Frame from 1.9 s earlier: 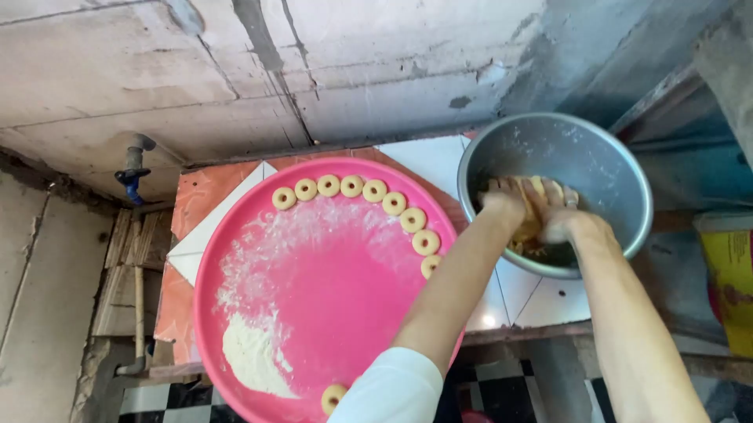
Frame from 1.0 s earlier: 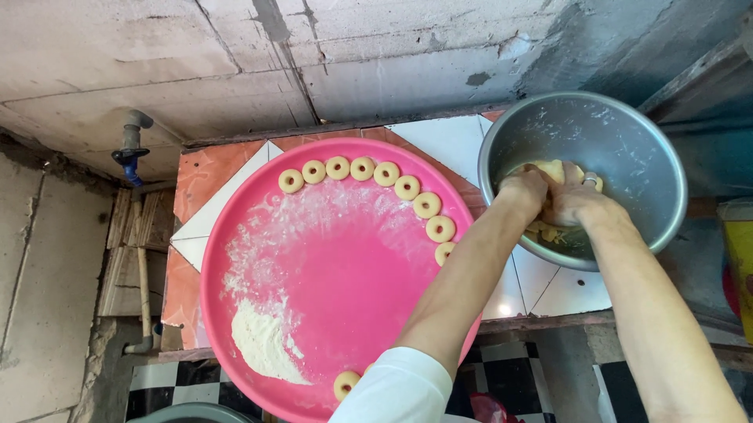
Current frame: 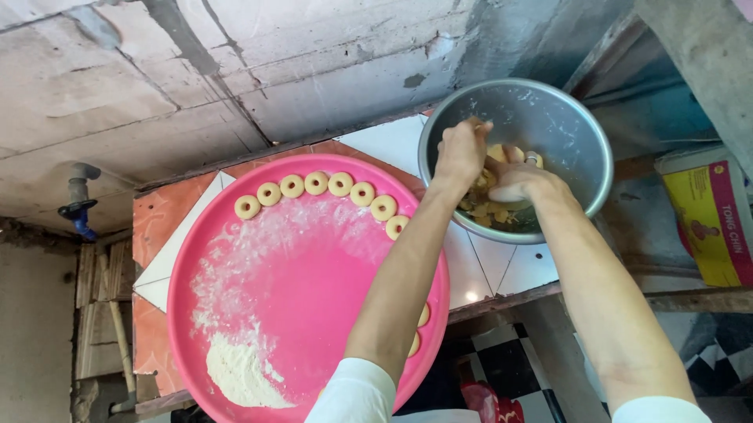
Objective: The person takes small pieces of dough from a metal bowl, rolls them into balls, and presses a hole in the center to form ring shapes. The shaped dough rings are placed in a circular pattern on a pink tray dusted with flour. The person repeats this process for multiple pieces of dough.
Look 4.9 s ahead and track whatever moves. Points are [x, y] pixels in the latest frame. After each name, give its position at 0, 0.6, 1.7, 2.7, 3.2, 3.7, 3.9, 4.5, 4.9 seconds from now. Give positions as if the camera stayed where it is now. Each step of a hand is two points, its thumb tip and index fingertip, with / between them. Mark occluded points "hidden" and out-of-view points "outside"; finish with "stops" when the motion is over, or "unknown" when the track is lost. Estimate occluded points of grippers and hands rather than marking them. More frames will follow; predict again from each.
small piece of dough: [480, 133] [480, 126] [491, 150] [491, 150] [493, 148] [358, 231] [276, 285] [275, 299] [307, 272]
left hand: [483, 127]/[486, 131] [493, 148]/[475, 120] [493, 157]/[488, 144] [506, 149]/[480, 150] [493, 138]/[487, 138] [346, 208]/[357, 215] [252, 251]/[268, 287] [217, 318]/[249, 251] [241, 283]/[278, 251]
right hand: [490, 193]/[481, 161] [490, 189]/[487, 149] [489, 160]/[486, 156] [495, 160]/[490, 149] [492, 158]/[482, 155] [495, 187]/[481, 180] [508, 164]/[506, 160] [265, 306]/[272, 282] [305, 266]/[296, 283]

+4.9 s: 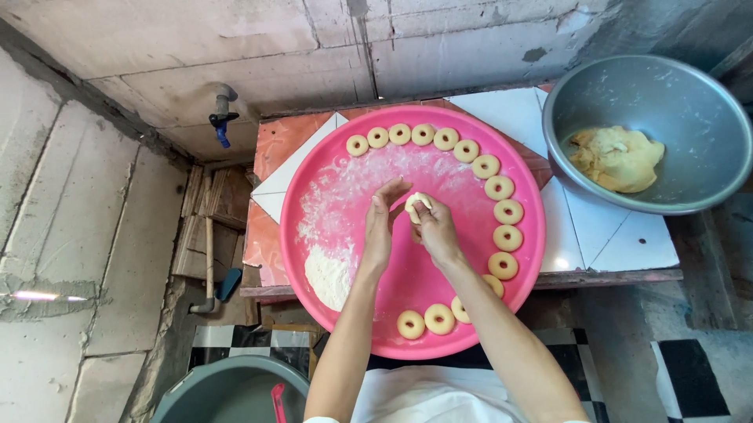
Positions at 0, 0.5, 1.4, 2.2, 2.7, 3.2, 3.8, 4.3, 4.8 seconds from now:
small piece of dough: [418, 206] [417, 213] [432, 218] [392, 229] [379, 261] [404, 257] [429, 240] [426, 245] [412, 219]
left hand: [373, 193]/[401, 178] [384, 198]/[393, 190] [423, 212]/[427, 197] [406, 230]/[422, 224] [363, 235]/[382, 266] [394, 243]/[402, 225] [410, 239]/[421, 225] [402, 234]/[412, 222] [422, 238]/[416, 198]
right hand: [415, 201]/[407, 212] [409, 202]/[413, 234] [442, 196]/[430, 198] [432, 226]/[412, 210] [410, 252]/[400, 239] [400, 263]/[395, 240] [432, 230]/[421, 245] [421, 238]/[420, 259] [416, 220]/[406, 209]

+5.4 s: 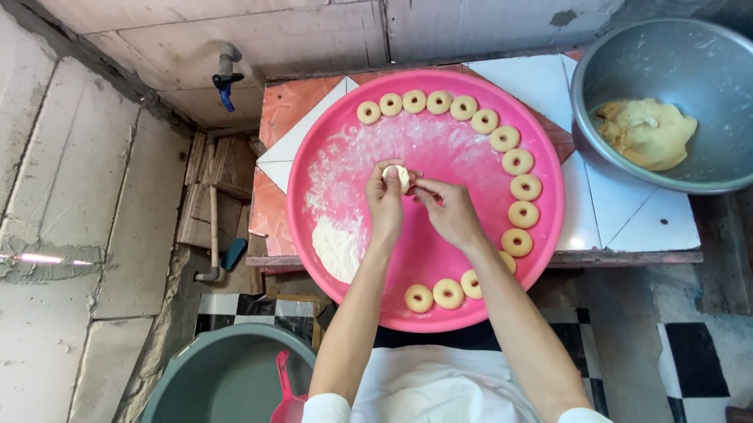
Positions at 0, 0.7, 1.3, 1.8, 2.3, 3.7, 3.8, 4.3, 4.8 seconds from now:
small piece of dough: [398, 177] [388, 194] [445, 167] [449, 176] [405, 182] [404, 196] [401, 198] [391, 183] [435, 179]
left hand: [395, 170]/[404, 163] [362, 175]/[396, 200] [412, 181]/[416, 146] [405, 172]/[417, 163] [410, 183]/[420, 168] [400, 178]/[404, 161] [399, 180]/[403, 166] [351, 176]/[387, 170] [429, 184]/[426, 161]
right hand: [418, 193]/[405, 186] [420, 185]/[409, 178] [447, 167]/[436, 166] [457, 156]/[443, 183] [434, 176]/[427, 162] [431, 179]/[420, 169] [443, 174]/[429, 168] [395, 203]/[397, 168] [430, 178]/[423, 179]

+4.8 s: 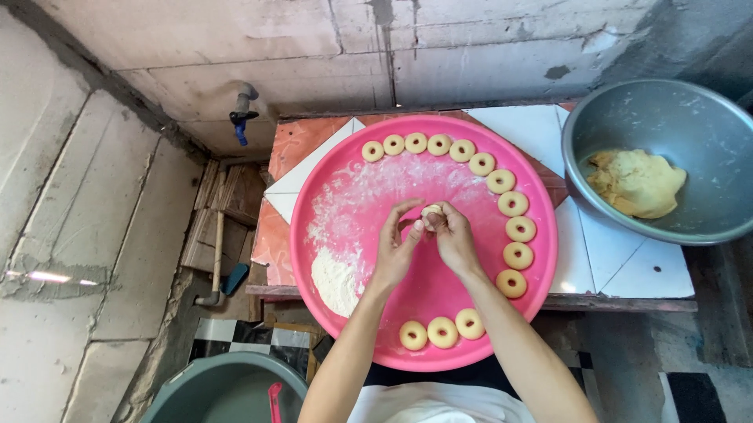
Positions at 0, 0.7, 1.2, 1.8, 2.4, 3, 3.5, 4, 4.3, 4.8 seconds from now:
small piece of dough: [432, 215] [440, 221] [426, 226] [389, 215] [397, 221] [424, 209] [437, 214] [435, 218] [434, 229] [394, 224]
left hand: [424, 221]/[423, 199] [409, 211]/[417, 205] [443, 235]/[438, 202] [393, 211]/[407, 212] [399, 213]/[406, 209] [377, 218]/[416, 191] [407, 212]/[418, 200] [415, 216]/[419, 199] [430, 244]/[437, 207] [378, 210]/[400, 208]
right hand: [427, 214]/[421, 215] [439, 200]/[441, 229] [437, 209]/[430, 194] [436, 204]/[420, 193] [426, 211]/[413, 199] [409, 221]/[429, 184] [432, 212]/[425, 218] [428, 211]/[425, 192] [436, 219]/[433, 190] [413, 214]/[396, 202]

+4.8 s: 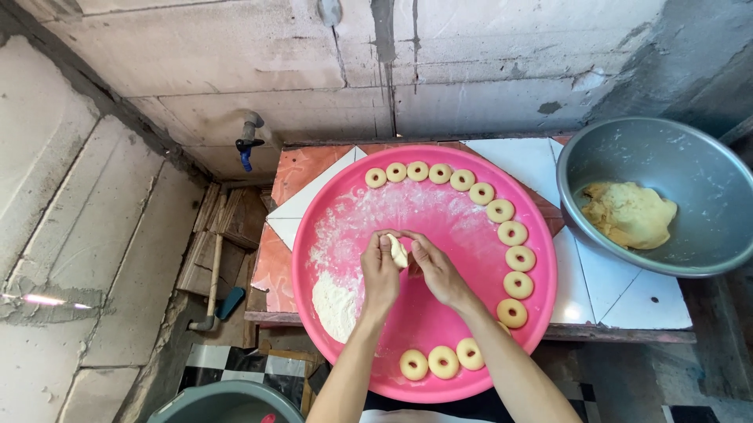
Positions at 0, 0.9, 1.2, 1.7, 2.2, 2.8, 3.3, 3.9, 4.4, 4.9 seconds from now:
small piece of dough: [397, 250] [402, 243] [424, 241] [429, 236] [432, 246] [416, 250] [406, 243] [389, 250] [433, 238] [425, 240]
left hand: [381, 237]/[402, 235] [411, 260]/[414, 235] [441, 270]/[432, 219] [408, 241]/[406, 217] [406, 243]/[408, 219] [418, 253]/[426, 227] [410, 241]/[413, 226] [375, 231]/[390, 253] [401, 239]/[407, 210] [399, 234]/[410, 224]
right hand: [414, 240]/[398, 228] [420, 239]/[397, 225] [433, 232]/[414, 244] [432, 228]/[424, 235] [443, 225]/[427, 253] [452, 219]/[424, 210] [426, 229]/[416, 223] [408, 241]/[400, 229] [430, 234]/[420, 240] [433, 228]/[418, 238]

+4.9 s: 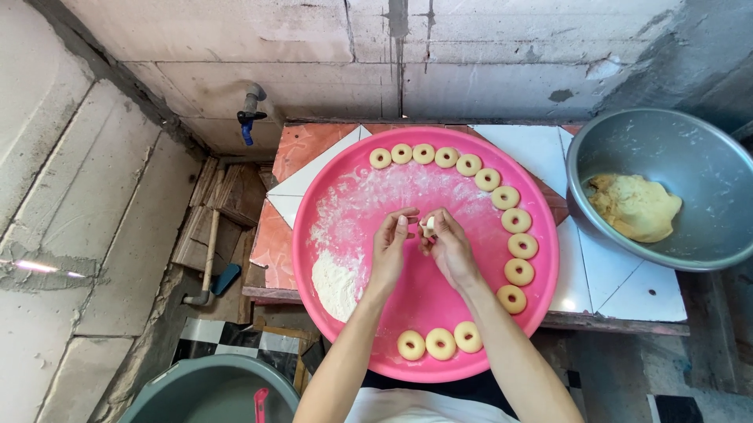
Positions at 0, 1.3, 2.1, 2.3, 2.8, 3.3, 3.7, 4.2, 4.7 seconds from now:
small piece of dough: [429, 224] [394, 219] [438, 226] [435, 222] [441, 222] [438, 224] [439, 222] [430, 222] [389, 225]
left hand: [404, 216]/[415, 207] [395, 216]/[409, 215] [402, 221]/[418, 202] [398, 216]/[411, 202] [405, 218]/[417, 209] [403, 215]/[416, 207] [404, 215]/[418, 208] [434, 235]/[430, 201] [397, 222]/[406, 225]
right hand: [439, 213]/[423, 221] [406, 246]/[404, 207] [436, 218]/[426, 222] [433, 220]/[425, 206] [434, 220]/[432, 215] [433, 224]/[427, 219] [443, 211]/[437, 221] [429, 216]/[423, 195] [428, 220]/[415, 204]

